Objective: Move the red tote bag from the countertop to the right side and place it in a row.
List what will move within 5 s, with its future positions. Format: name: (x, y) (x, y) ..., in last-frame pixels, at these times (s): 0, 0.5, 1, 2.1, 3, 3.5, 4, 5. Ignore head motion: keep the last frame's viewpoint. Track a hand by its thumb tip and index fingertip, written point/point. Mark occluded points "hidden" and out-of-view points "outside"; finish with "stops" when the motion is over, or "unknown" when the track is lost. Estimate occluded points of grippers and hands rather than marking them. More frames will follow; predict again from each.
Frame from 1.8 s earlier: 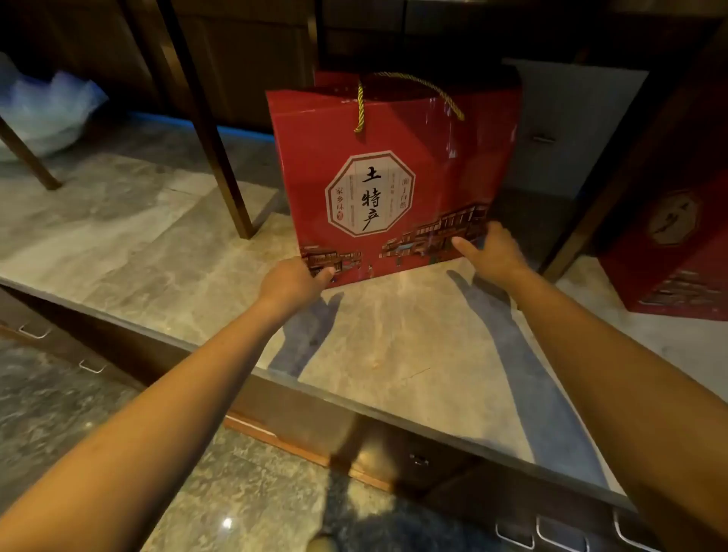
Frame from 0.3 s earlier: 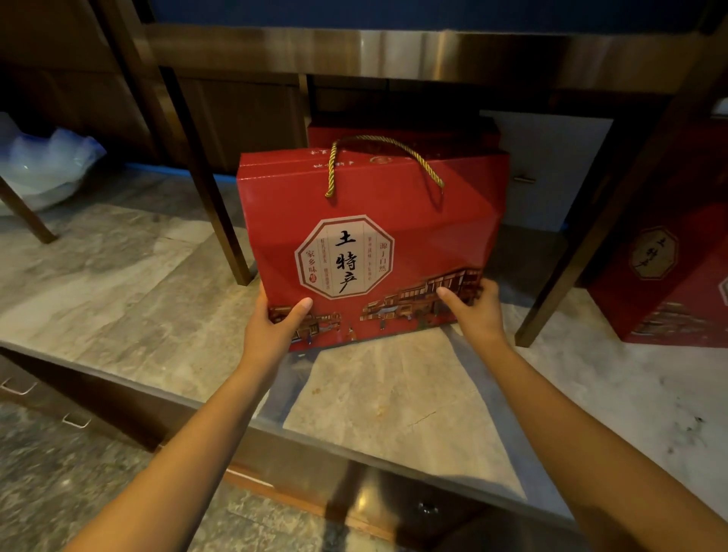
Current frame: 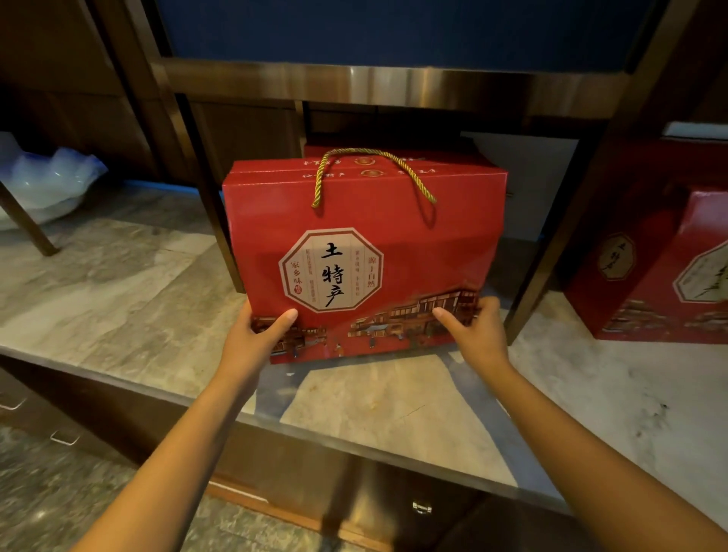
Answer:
red tote gift bag with rope handle: (364, 262) (384, 298) (560, 336) outside (711, 339) (703, 335) (699, 335) (723, 341)
left hand: (295, 309)/(285, 288) (304, 355)/(295, 329) (501, 410)/(467, 354) (667, 365)/(632, 312) (683, 388)/(634, 335) (674, 369)/(637, 331) (667, 367)/(649, 333) (688, 189)/(646, 170)
right hand: (437, 308)/(465, 305) (497, 374)/(528, 367) outside outside outside outside outside outside

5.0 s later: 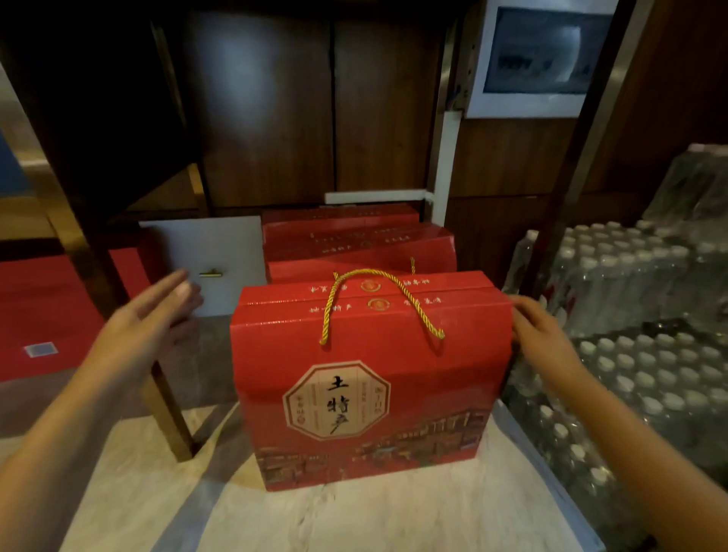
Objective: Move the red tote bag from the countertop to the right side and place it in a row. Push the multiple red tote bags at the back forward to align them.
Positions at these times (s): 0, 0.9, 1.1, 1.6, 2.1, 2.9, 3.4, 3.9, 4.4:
red tote gift bag with rope handle: (361, 254) (358, 260) (355, 262) (353, 264) (353, 263) (341, 254) stops
red tote gift bag with rope handle: (340, 217) (340, 217) (340, 217) (340, 217) (340, 217) (340, 217) (341, 230) (344, 234) (353, 237)
left hand: (186, 288)/(193, 264) (289, 256)/(280, 258) (281, 255)/(271, 253) (275, 260)/(267, 255) (276, 262)/(269, 259) (275, 237)/(254, 234) (275, 217)/(272, 239) (274, 216)/(272, 233) (275, 223)/(275, 240)
right hand: (504, 303)/(489, 299) (429, 237)/(444, 238) (435, 243)/(444, 247) (440, 251)/(444, 263) (442, 251)/(444, 265) (425, 223)/(429, 237) (407, 212)/(411, 218) (414, 219)/(415, 227) (425, 222)/(429, 233)

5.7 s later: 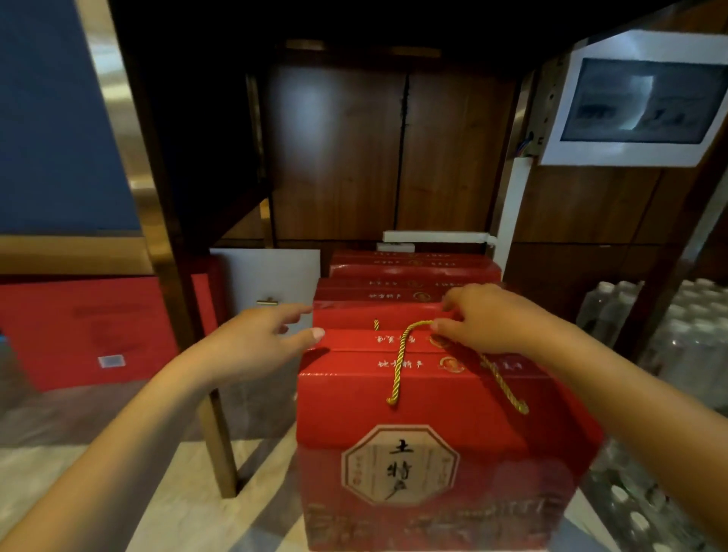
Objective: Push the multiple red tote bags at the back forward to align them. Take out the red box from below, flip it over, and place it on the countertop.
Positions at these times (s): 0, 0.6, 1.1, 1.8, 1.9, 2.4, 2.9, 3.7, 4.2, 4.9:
red box with black end band: (97, 328) (97, 328) (97, 328) (97, 328) (98, 321) (119, 322) (95, 338) (2, 440) outside outside
left hand: (328, 327)/(322, 298) outside outside (23, 358)/outside (25, 354)/outside (52, 344)/(45, 332) (30, 356)/(21, 347) outside outside outside
right hand: (427, 320)/(440, 305) outside outside (139, 379)/(164, 368) (148, 356)/(182, 345) (178, 326)/(217, 331) (144, 339)/(190, 350) (124, 442)/(179, 440) (77, 492)/(142, 473) (33, 491)/(109, 465)

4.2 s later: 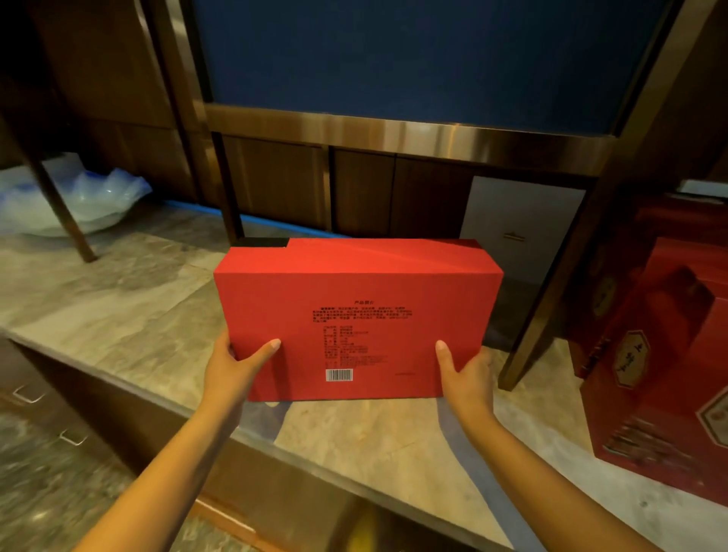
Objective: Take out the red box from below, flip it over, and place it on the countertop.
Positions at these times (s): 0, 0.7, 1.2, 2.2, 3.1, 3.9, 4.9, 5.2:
red box with black end band: (357, 322) (353, 329) (342, 313) (325, 409) (348, 346) (317, 345) (365, 301) (374, 299)
left hand: (275, 341)/(254, 318) (244, 306)/(244, 235) (245, 361)/(218, 224) (247, 331)/(291, 316) (258, 299)/(284, 301) (179, 266)/(252, 235) (280, 245)/(299, 242) (297, 250)/(315, 242)
right hand: (439, 341)/(464, 346) (435, 329)/(461, 329) (469, 322)/(440, 334) (414, 382)/(426, 394) (325, 275)/(383, 240) (321, 294)/(325, 207) (460, 280)/(485, 268) (468, 275)/(490, 265)

